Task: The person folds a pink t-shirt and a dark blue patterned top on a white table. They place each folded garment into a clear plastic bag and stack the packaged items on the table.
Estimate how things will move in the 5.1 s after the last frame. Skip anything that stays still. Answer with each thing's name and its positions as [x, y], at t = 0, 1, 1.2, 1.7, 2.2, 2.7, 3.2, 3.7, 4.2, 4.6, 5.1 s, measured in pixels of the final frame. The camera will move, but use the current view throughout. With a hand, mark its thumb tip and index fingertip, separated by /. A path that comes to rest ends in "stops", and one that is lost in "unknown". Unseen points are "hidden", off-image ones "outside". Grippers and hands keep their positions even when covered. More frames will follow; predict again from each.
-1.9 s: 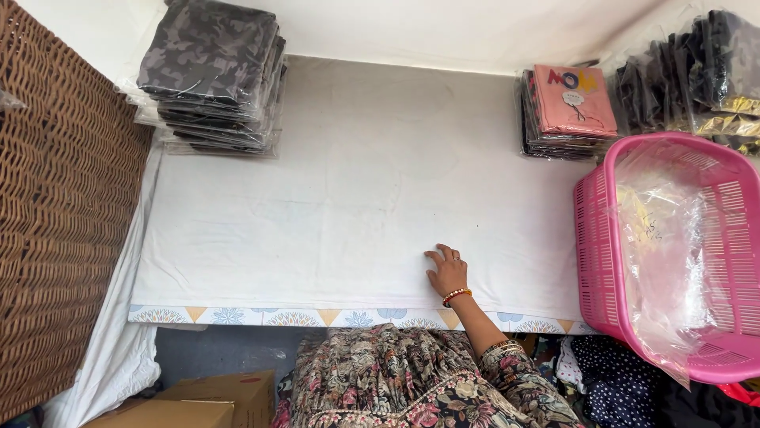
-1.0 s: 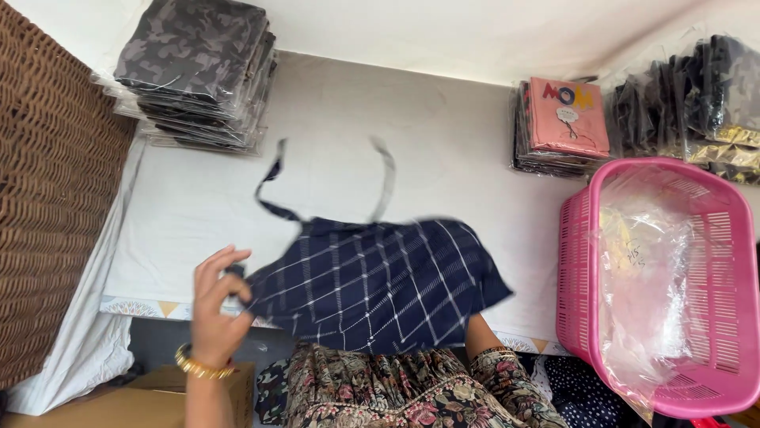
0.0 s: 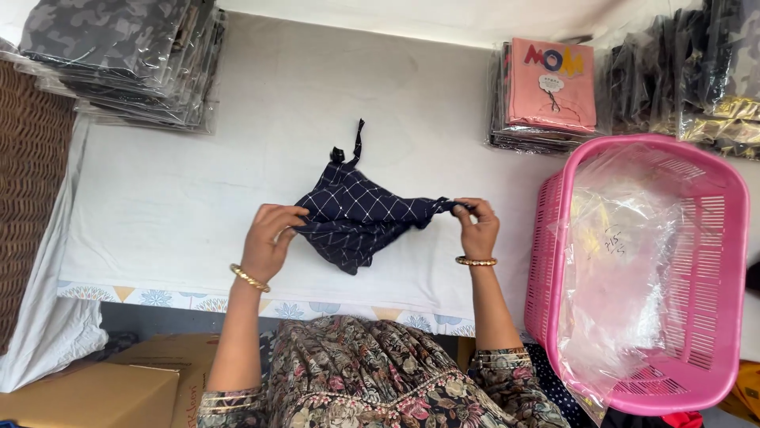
dark blue checked dress: [360, 218] [376, 204] [453, 172] [373, 175] [371, 174] [369, 175] [370, 180] [367, 183] [369, 183] [389, 233] [364, 218]
left hand: [300, 231]/[307, 227] [380, 154]/[385, 149] [426, 114]/[414, 107] [237, 140]/[230, 121] [281, 211]/[257, 202] [259, 192]/[258, 201] [279, 216]/[246, 189] [268, 209]/[273, 204] [268, 227]/[278, 221] [226, 281]/[249, 279] [216, 142]/[243, 122]
right hand: [453, 209]/[455, 204] [457, 186]/[457, 179] [563, 161]/[564, 162] [308, 285]/[304, 266] [451, 242]/[474, 228] [461, 232]/[473, 221] [445, 247]/[471, 226] [461, 275]/[458, 241] [481, 246]/[488, 230] [590, 257]/[594, 249] [535, 140]/[532, 127]

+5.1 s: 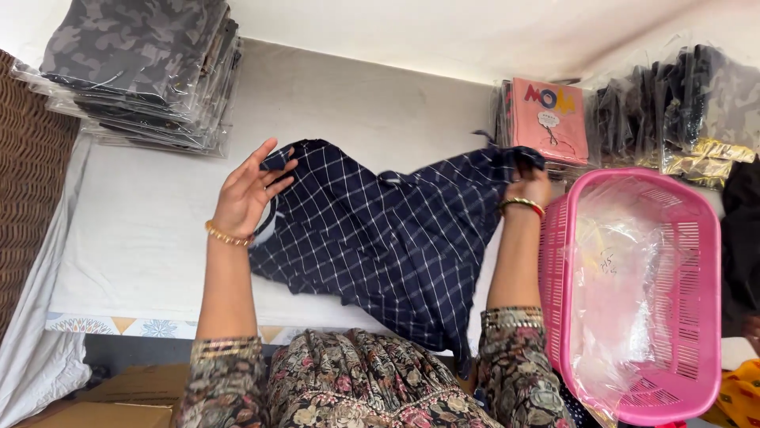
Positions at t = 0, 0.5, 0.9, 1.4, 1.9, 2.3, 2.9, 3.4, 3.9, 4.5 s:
dark blue checked dress: [382, 238] [374, 212] [367, 205] [372, 196] [372, 194] [368, 203] [372, 205] [373, 203] [372, 186] [373, 182]
left hand: [253, 162]/[273, 142] [299, 201]/[298, 194] [307, 221]/[307, 216] [314, 214]/[315, 207] [332, 241]/[328, 218] [278, 226]/[247, 210] [282, 222]/[249, 210] [274, 229]/[250, 208] [287, 186]/[271, 175] [326, 226]/[324, 201]
right hand: [538, 168]/[535, 156] [460, 200]/[464, 190] [440, 173]/[446, 163] [464, 125]/[485, 102] [396, 242]/[403, 216] [368, 263]/[374, 231] [411, 292]/[424, 268] [446, 290]/[442, 285] [462, 214]/[467, 201] [391, 267]/[392, 261]

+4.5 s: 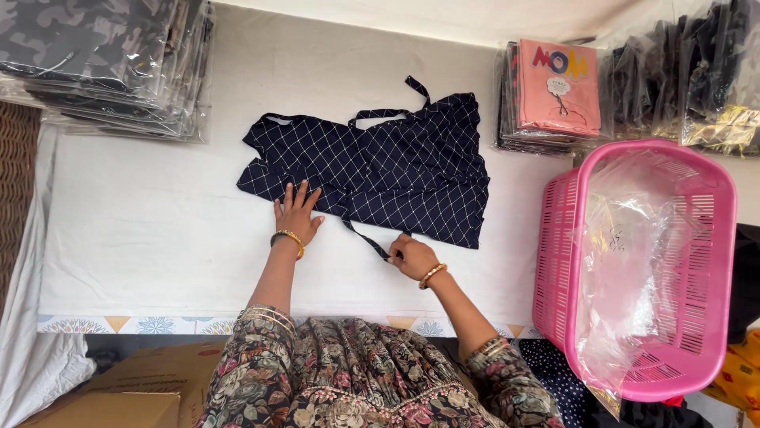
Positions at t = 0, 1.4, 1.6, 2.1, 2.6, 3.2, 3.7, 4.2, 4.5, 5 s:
dark blue checked dress: [370, 170] [378, 155] [380, 152] [373, 162] [374, 166] [360, 188] [355, 189] [350, 193] [349, 203] [347, 204]
left hand: [322, 217]/[320, 190] [402, 111]/[410, 102] [375, 142]/[387, 129] [270, 199]/[297, 171] [259, 198]/[286, 182] [276, 219]/[287, 195] [332, 171]/[332, 143] [343, 174]/[347, 147] [335, 188]/[351, 161] [353, 213]/[382, 200]
right hand: [392, 260]/[393, 253] [403, 196]/[398, 182] [424, 197]/[422, 187] [446, 235]/[445, 207] [464, 225]/[460, 220] [458, 197]/[450, 182] [421, 124]/[395, 94] [454, 162]/[451, 154] [449, 228]/[444, 218] [450, 228]/[451, 214]

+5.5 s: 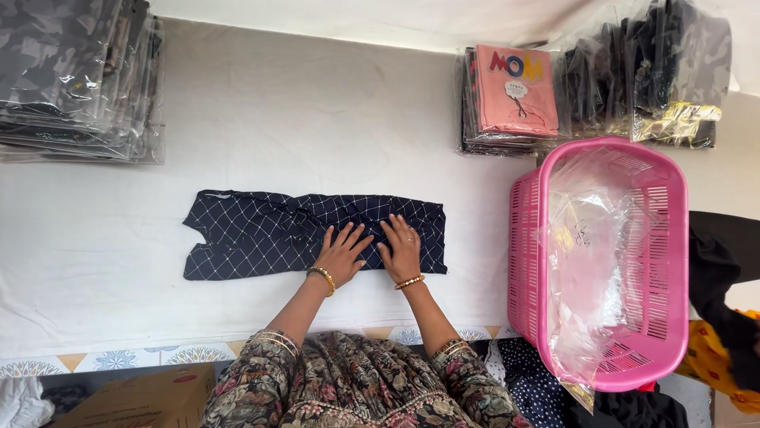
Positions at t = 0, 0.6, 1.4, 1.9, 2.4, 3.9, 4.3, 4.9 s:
left hand: [363, 261]/[372, 237] [367, 240]/[381, 219] [333, 221]/[342, 208] [331, 232]/[336, 230] [367, 247]/[372, 218] [293, 216]/[311, 195] [315, 229]/[326, 205] [271, 260]/[272, 242]
right hand: [384, 241]/[388, 220] [440, 242]/[437, 239] [438, 206]/[444, 206] [441, 226]/[445, 223] [372, 232]/[375, 208] [431, 205]/[410, 187] [428, 222]/[405, 197] [406, 257]/[400, 237]

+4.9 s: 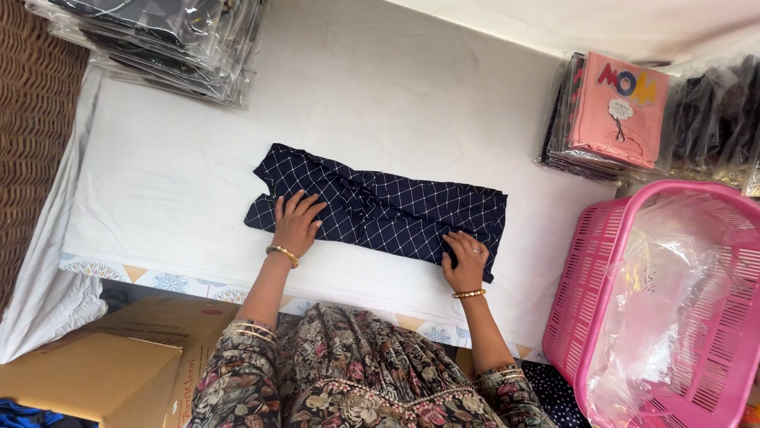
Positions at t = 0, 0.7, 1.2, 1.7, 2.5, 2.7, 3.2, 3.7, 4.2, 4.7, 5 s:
dark blue checked dress: [378, 212] [374, 216] [377, 216] [373, 214] [371, 215] [372, 216] [367, 217] [363, 212] [365, 210] [361, 213] [353, 211]
left hand: [321, 222]/[325, 205] [347, 238]/[347, 223] [355, 234]/[352, 217] [337, 218]/[336, 194] [305, 164]/[314, 163] [291, 159]/[297, 163] [378, 205]/[384, 204] [454, 242]/[466, 238] [445, 264]/[466, 247] [458, 249]/[460, 231] [434, 218]/[440, 214]
right hand: [450, 254]/[450, 233] [415, 258]/[420, 244] [417, 253]/[431, 245] [477, 247]/[482, 232] [466, 235]/[467, 219] [467, 235]/[468, 221] [482, 226]/[512, 217] [504, 240]/[513, 236] [472, 257]/[493, 246] [467, 236]/[480, 243] [440, 232]/[450, 224]

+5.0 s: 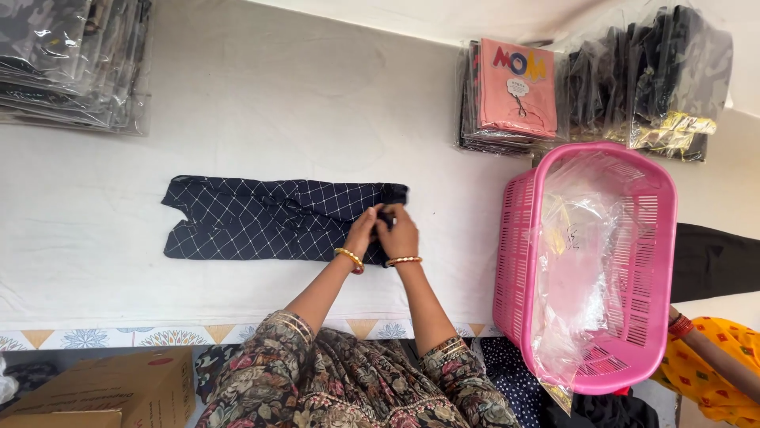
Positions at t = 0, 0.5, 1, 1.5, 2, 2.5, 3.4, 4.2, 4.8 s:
dark blue checked dress: [289, 219] [284, 224] [289, 225] [260, 227] [249, 228] [207, 237] [290, 180] [332, 223] [329, 221]
left hand: [372, 211]/[379, 207] [349, 221]/[343, 202] [361, 229]/[361, 216] [303, 239]/[291, 221] [302, 255]/[291, 228] [167, 256]/[151, 238] [259, 234]/[268, 215] [302, 208]/[289, 193] [298, 196]/[280, 175]
right hand: [379, 223]/[387, 213] [373, 245]/[374, 223] [371, 232]/[388, 208] [312, 222]/[305, 202] [322, 198]/[305, 186] [167, 191]/[165, 180] [349, 200]/[344, 196] [366, 210]/[382, 195] [370, 208]/[378, 204]

